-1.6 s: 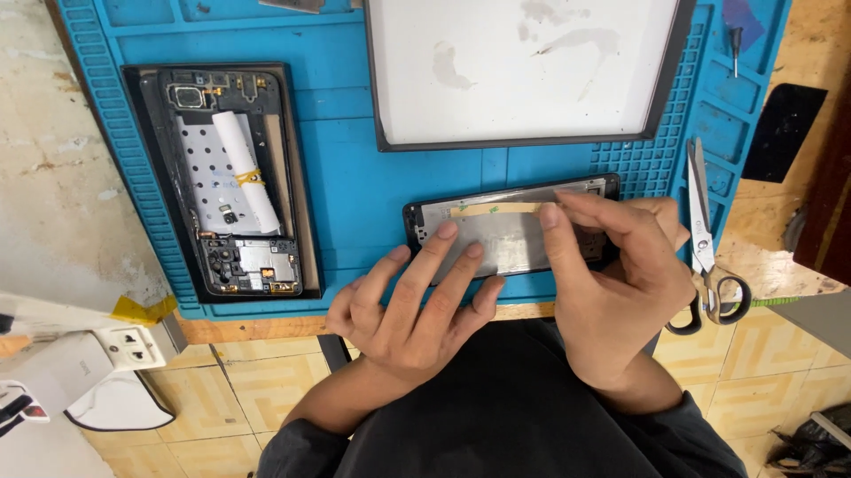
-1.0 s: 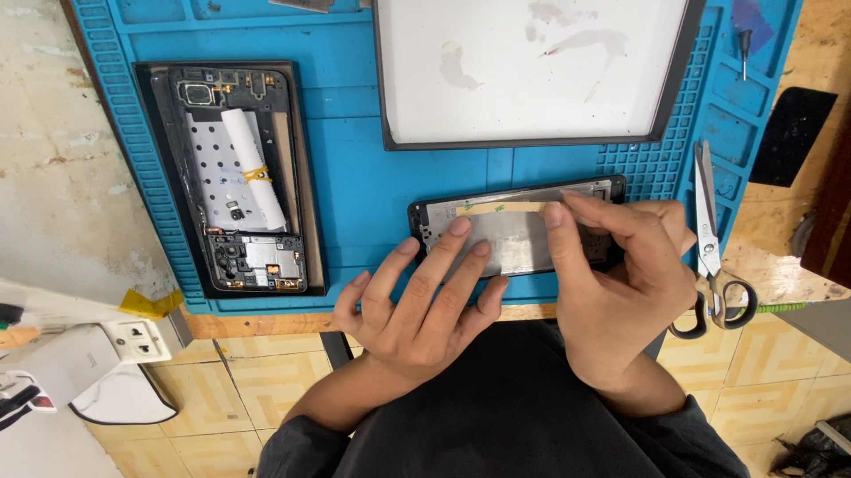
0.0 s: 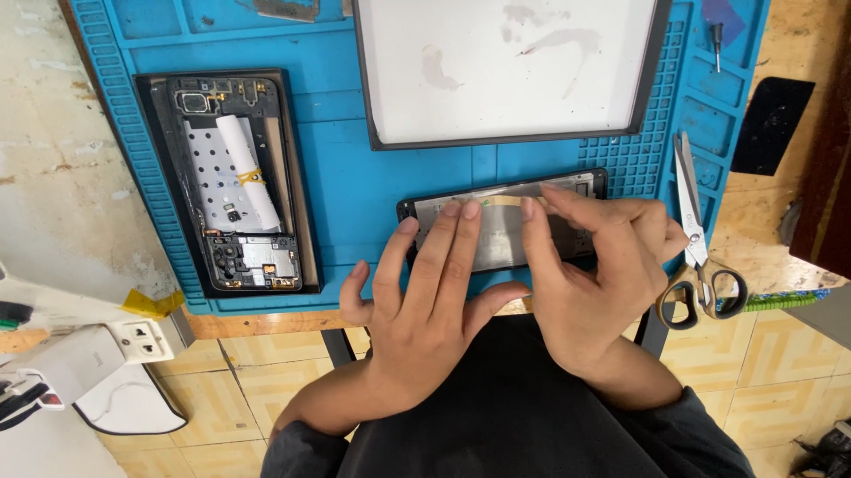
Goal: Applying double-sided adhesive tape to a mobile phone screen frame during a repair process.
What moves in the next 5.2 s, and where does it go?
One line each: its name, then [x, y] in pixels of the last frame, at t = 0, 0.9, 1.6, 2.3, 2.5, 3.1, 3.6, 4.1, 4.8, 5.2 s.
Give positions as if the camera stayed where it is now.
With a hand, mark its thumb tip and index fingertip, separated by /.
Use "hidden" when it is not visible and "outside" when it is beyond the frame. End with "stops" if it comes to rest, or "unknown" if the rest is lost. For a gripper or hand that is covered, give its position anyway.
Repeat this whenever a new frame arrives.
scissors with gold and black handles: [697, 251] [697, 251] [697, 251] [692, 268] [707, 294] [473, 370] [487, 380] [457, 368] [458, 313] [457, 347]
roll of double-sided tape: hidden hidden hidden [405, 346] [406, 335] [409, 362] [410, 374] [411, 390] [399, 353] [401, 368]
left hand: [527, 289]/[469, 210] [555, 296]/[508, 208] [566, 296]/[497, 236] [390, 374]/[351, 343] [383, 354]/[356, 329] [393, 386]/[389, 350] [386, 369]/[391, 363] [380, 386]/[387, 378] [341, 368]/[350, 359] [351, 361]/[359, 356]
right hand: [532, 190]/[548, 194] [645, 251]/[635, 239] outside [683, 333]/[713, 320] [714, 370]/[759, 346] [484, 401]/[471, 376] [501, 419]/[484, 390] [476, 405]/[463, 386] [479, 354]/[453, 337] [479, 386]/[455, 367]

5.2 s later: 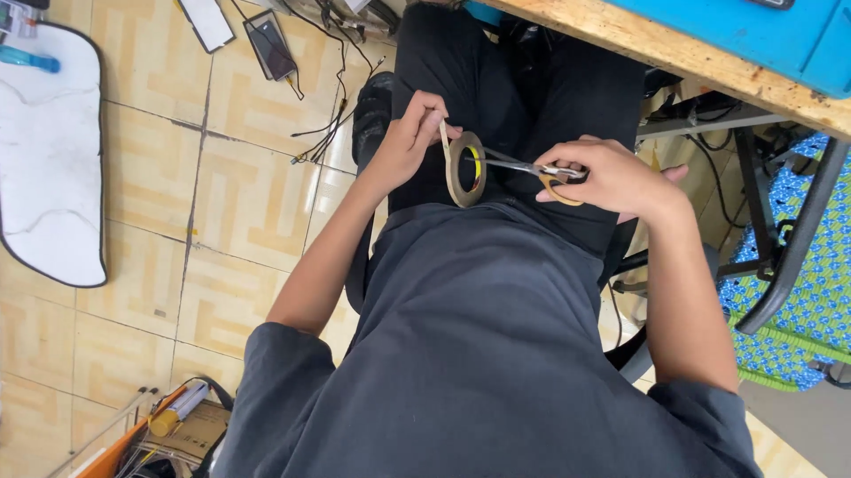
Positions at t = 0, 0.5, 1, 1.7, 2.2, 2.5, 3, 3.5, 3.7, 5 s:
scissors with gold and black handles: [535, 169] [507, 168] [505, 164] outside stops
roll of double-sided tape: [467, 169] [465, 169] [475, 164] [486, 126] stops
left hand: [438, 112]/[446, 114] [440, 113]/[448, 117] [447, 99]/[453, 104] outside outside outside outside outside outside outside
right hand: [558, 190]/[538, 166] [530, 188]/[518, 170] [533, 193]/[522, 150] outside outside outside outside outside outside outside

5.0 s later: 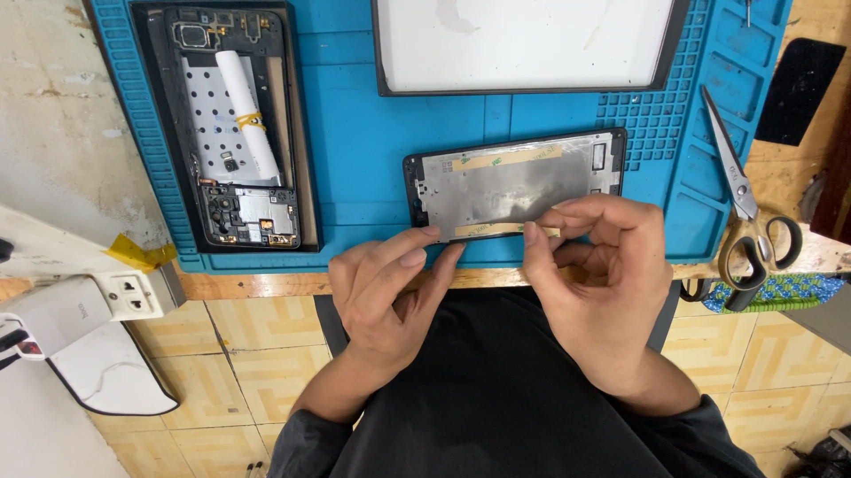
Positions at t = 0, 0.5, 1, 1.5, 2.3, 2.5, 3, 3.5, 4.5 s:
left hand: [458, 247]/[419, 246] [456, 237]/[442, 265] [460, 242]/[459, 241] [479, 237]/[487, 228] [481, 249]/[510, 232] [503, 255]/[523, 233] [563, 292]/[571, 229] [478, 270]/[483, 271] [464, 357]/[476, 370]
right hand: [527, 230]/[573, 208] [523, 228]/[563, 212] [524, 223]/[558, 209] [526, 225]/[557, 210] [546, 222]/[578, 211] [690, 253]/[714, 252] [618, 255]/[622, 238] [519, 323]/[504, 303] [739, 345]/[776, 335]

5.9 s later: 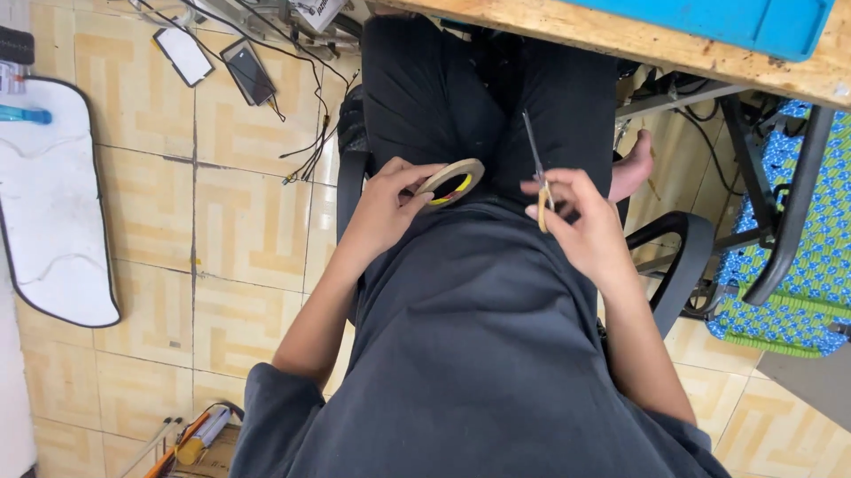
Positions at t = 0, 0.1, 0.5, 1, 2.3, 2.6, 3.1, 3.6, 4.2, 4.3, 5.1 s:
scissors with gold and black handles: [541, 179] [524, 164] [540, 192] [533, 187] [521, 190] [527, 225] [516, 225] [577, 198] outside stops
roll of double-sided tape: [451, 183] [462, 195] [478, 199] [460, 219] [459, 221] [463, 220] [467, 225] [462, 197] [452, 15] [452, 15] hidden
short tan tape piece: hidden hidden hidden hidden hidden hidden hidden hidden [528, 41] [555, 5] outside
left hand: [427, 196]/[442, 165] [432, 202]/[446, 171] [432, 202]/[433, 180] [426, 212]/[452, 193] [434, 183]/[440, 179] [439, 178]/[444, 176] [451, 187]/[454, 185] [445, 170]/[434, 150] [526, 64]/[523, 22] [553, 36]/outside outside
right hand: [526, 212]/[539, 175] [500, 202]/[526, 158] [494, 205]/[527, 185] [491, 216]/[529, 178] [510, 229]/[517, 186] [544, 257]/[534, 234] [539, 255]/[520, 227] [611, 239]/[582, 194] outside outside outside

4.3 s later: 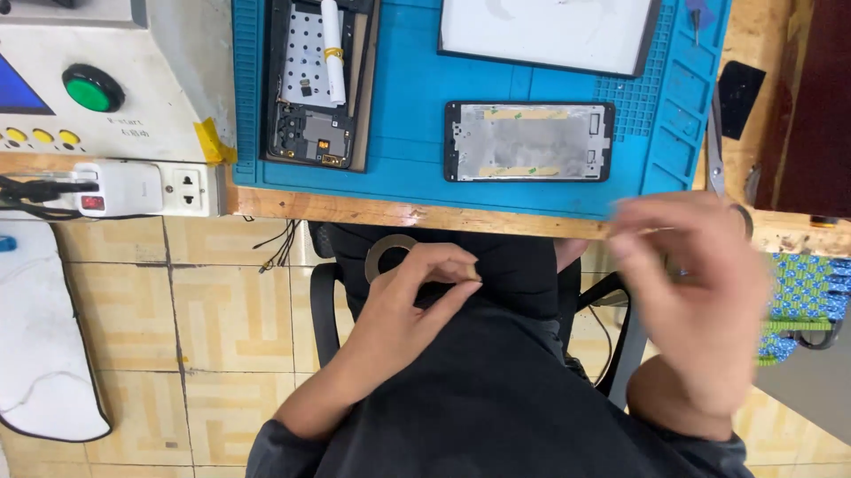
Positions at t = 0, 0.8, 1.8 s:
short tan tape piece: [472, 272] [481, 161] [476, 150]
left hand: [475, 291]/[471, 259] [455, 176]/[452, 163] [465, 167]/[465, 145]
right hand: [620, 229]/[624, 220] [471, 130]/[474, 124] [472, 117]/[476, 93]

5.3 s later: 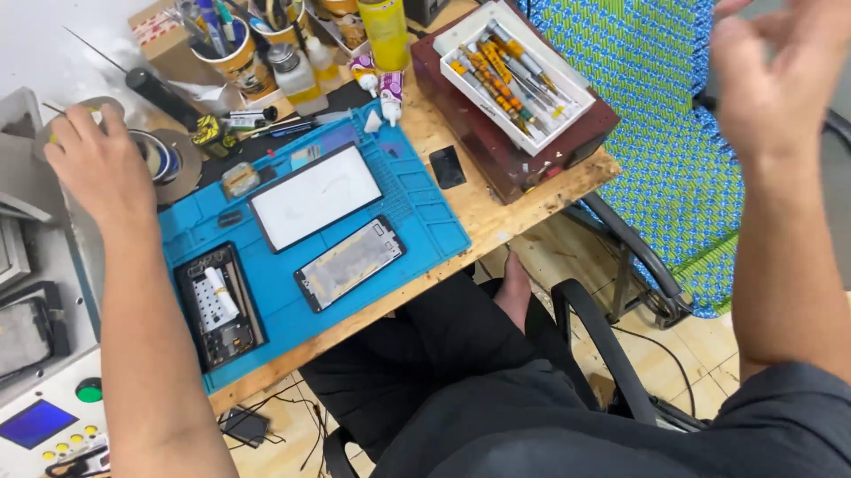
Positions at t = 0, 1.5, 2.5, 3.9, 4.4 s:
metal tweezers: hidden hidden [390, 210] [358, 236] [361, 233]
left hand: [87, 133]/[103, 123] [379, 252]/[324, 241] [356, 277]/[356, 298] [335, 248]/[336, 245] [337, 248]/[339, 248]

